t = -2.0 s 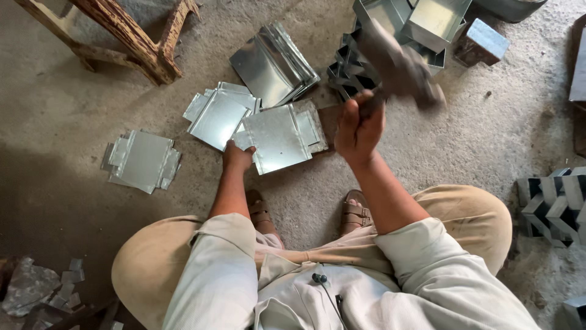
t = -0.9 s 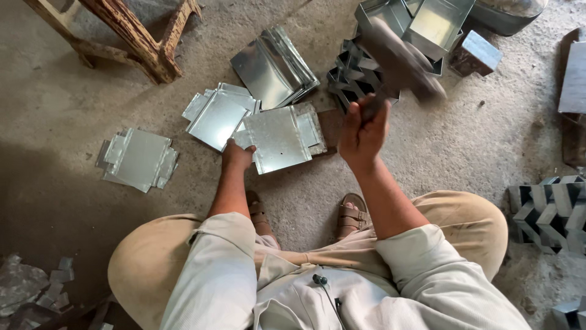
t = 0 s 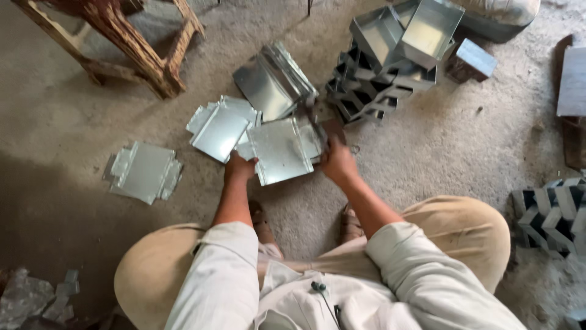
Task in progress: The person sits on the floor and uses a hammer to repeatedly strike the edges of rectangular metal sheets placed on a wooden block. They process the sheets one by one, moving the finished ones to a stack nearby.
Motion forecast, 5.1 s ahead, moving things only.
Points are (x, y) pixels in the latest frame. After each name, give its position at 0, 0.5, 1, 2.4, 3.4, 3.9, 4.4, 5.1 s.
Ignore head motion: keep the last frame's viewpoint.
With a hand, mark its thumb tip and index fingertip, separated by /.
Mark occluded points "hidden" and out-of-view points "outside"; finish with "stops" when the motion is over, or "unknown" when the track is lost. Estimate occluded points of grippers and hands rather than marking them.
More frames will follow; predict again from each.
ball-peen hammer: (318, 130) (316, 137) (328, 133) (324, 95) (315, 129) (315, 138) (339, 103) (309, 135)
right hand: (325, 147)/(329, 129) (325, 156)/(331, 142) (328, 154)/(330, 143) (333, 132)/(337, 120) (325, 153)/(328, 141) (323, 162)/(328, 148) (328, 132)/(334, 127) (328, 164)/(329, 143)

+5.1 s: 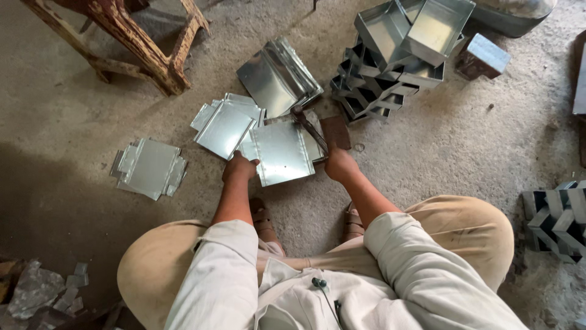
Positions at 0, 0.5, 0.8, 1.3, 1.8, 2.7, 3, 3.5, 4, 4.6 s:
ball-peen hammer: (312, 131) (338, 137) (336, 137) (355, 118) (340, 128) (401, 135) (335, 133) (338, 135) (330, 140) (322, 152)
notched metal sheet with a small hole: (282, 153) (285, 145) (278, 140) (285, 134) (281, 142) (273, 138) (272, 138) (275, 138) stops
left hand: (258, 161)/(236, 153) (261, 146)/(251, 141) (250, 137)/(251, 137) (254, 147)/(262, 137) (264, 156)/(247, 153) (266, 156)/(242, 137) (265, 157)/(239, 137) (267, 157)/(241, 135) (268, 158)/(244, 136) (269, 159)/(253, 136)
right hand: (332, 161)/(333, 140) (338, 157)/(338, 157) (336, 157)/(343, 149) (346, 136)/(352, 145) (332, 142)/(338, 148) (355, 131)/(356, 144) (335, 155)/(340, 157) (341, 152)/(344, 152) (335, 156)/(338, 156) (331, 162)/(335, 153)

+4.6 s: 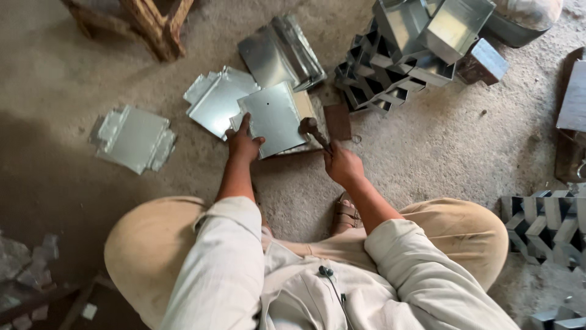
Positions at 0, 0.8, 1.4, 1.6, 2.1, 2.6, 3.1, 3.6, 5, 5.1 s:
ball-peen hammer: (320, 138) (354, 96) (345, 97) (371, 119) (361, 105) (344, 102) (350, 93) (344, 86) (315, 127) (323, 103)
notched metal sheet with a small hole: (274, 119) (274, 125) (275, 122) (275, 123) (273, 128) stops
left hand: (262, 140)/(246, 114) (264, 145)/(241, 117) (266, 136)/(232, 132) (267, 137)/(233, 130) (262, 143)/(241, 118) stops
right hand: (328, 148)/(333, 139) (353, 116)/(353, 115) (345, 118)/(346, 119) (352, 126)/(356, 121) (349, 118)/(353, 113) (338, 122)/(342, 114) (343, 117)/(345, 115) (339, 109)/(345, 110) (323, 137)/(328, 131) (325, 123)/(330, 118)

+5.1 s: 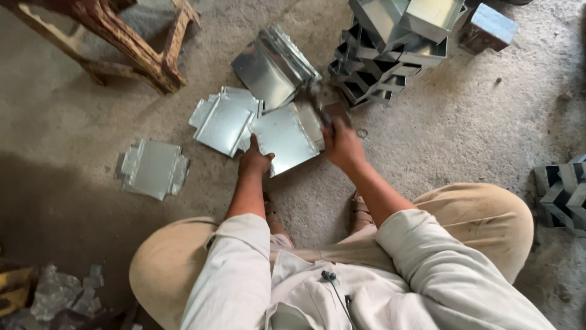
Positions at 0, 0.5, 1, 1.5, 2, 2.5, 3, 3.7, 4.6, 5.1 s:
ball-peen hammer: (320, 108) (319, 121) (319, 124) (333, 110) (339, 97) (337, 90) (338, 63) (318, 98) (326, 93) (338, 97)
left hand: (273, 155)/(250, 133) (273, 155)/(251, 133) (272, 156)/(251, 134) (272, 159)/(251, 136) (273, 161)/(252, 138) (272, 160)/(252, 136) (273, 161)/(253, 137) (275, 164)/(254, 140) (268, 154)/(247, 133) (265, 153)/(227, 140)
right hand: (326, 127)/(330, 122) (326, 137)/(331, 130) (325, 137)/(331, 131) (326, 126)/(332, 118) (327, 119)/(333, 118) (321, 112)/(327, 107) (328, 99)/(333, 97) (317, 119)/(320, 111) (334, 129)/(336, 119) (340, 131)/(344, 122)

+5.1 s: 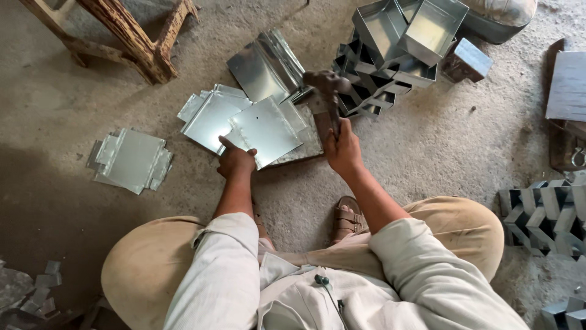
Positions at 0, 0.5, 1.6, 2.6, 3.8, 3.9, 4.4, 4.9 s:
ball-peen hammer: (331, 101) (320, 124) (335, 145) (340, 141) (331, 146) stops
notched metal sheet with a small hole: (265, 132) (260, 128) (249, 119) (139, 168) stops
left hand: (255, 152)/(217, 137) (249, 147)/(212, 134) (218, 121)/(218, 121) (214, 145)/(214, 148) (223, 150)/(221, 156) (223, 151)/(224, 157) (210, 152)/(207, 162) (223, 155)/(225, 160)
right hand: (330, 134)/(335, 125) (327, 151)/(331, 141) (336, 164)/(341, 156) (340, 156)/(344, 137) (333, 144)/(332, 133) (332, 141)/(333, 132) (327, 142)/(327, 133) (325, 144)/(325, 134)

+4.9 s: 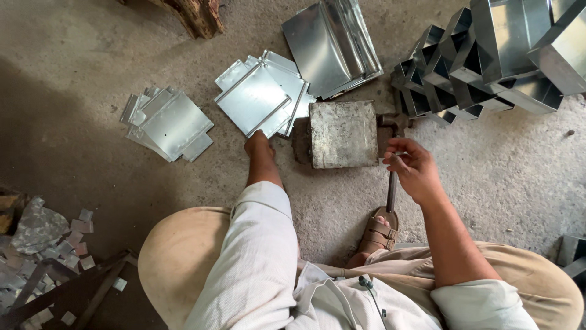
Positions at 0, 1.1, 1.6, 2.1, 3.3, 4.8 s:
ball-peen hammer: (395, 154) (395, 154) (381, 149) (520, 113) (396, 129) (367, 151)
notched metal sheet with folded ridges: (254, 99) (289, 83) (306, 148) (301, 141) (304, 142) (314, 143)
left hand: (261, 131)/(262, 136) (237, 103)/(237, 98) (266, 133)/(260, 134) (270, 134)/(251, 133) (275, 132)/(246, 130) (283, 130)/(254, 128)
right hand: (389, 155)/(390, 142) (384, 153)/(390, 141) (372, 163)/(371, 166) (446, 161)/(453, 163) (395, 157)/(397, 160) (371, 171)/(379, 171)

